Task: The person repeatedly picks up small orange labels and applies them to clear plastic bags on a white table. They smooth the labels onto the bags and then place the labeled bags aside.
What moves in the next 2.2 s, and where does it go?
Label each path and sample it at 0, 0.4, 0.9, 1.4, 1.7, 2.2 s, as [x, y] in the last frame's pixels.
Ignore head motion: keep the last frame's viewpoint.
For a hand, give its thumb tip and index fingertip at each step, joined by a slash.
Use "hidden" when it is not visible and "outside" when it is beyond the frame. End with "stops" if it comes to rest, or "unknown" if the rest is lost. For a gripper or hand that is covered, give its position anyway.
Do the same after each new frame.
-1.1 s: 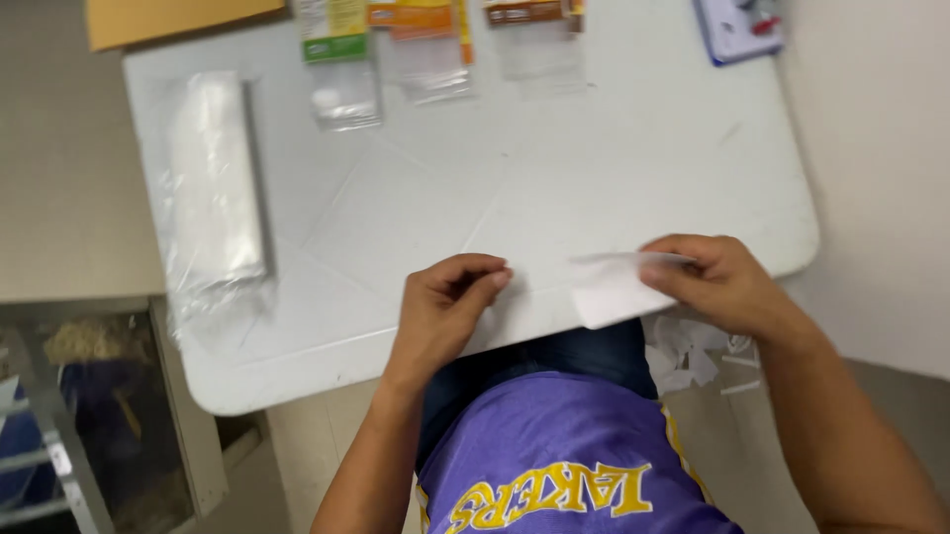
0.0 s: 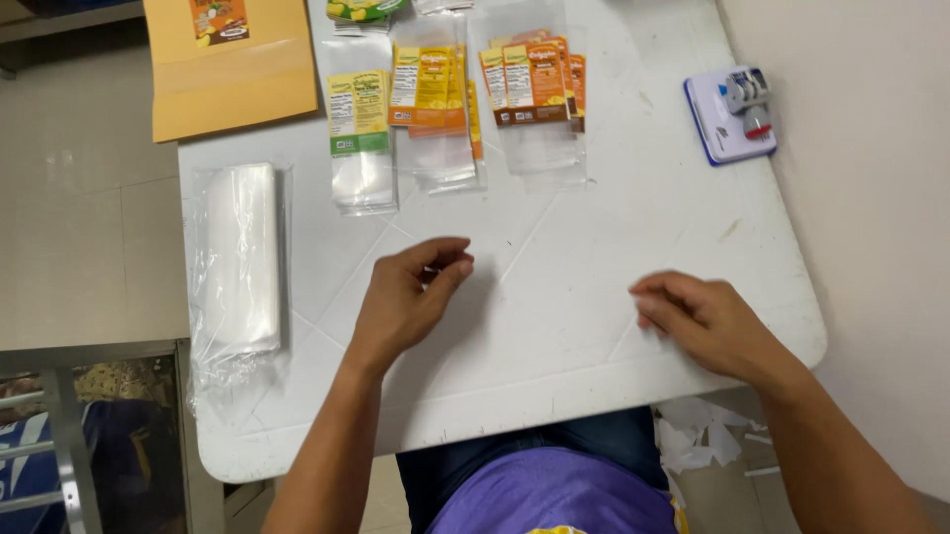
green and yellow taro chips label: [364, 7] [364, 7] [364, 7] outside outside outside
left hand: [466, 265]/[466, 245] [363, 81]/[331, 47] [386, 1]/outside [397, 9]/outside [402, 4]/outside [396, 3]/outside
right hand: [644, 301]/[630, 296] [564, 151]/[569, 129] stops

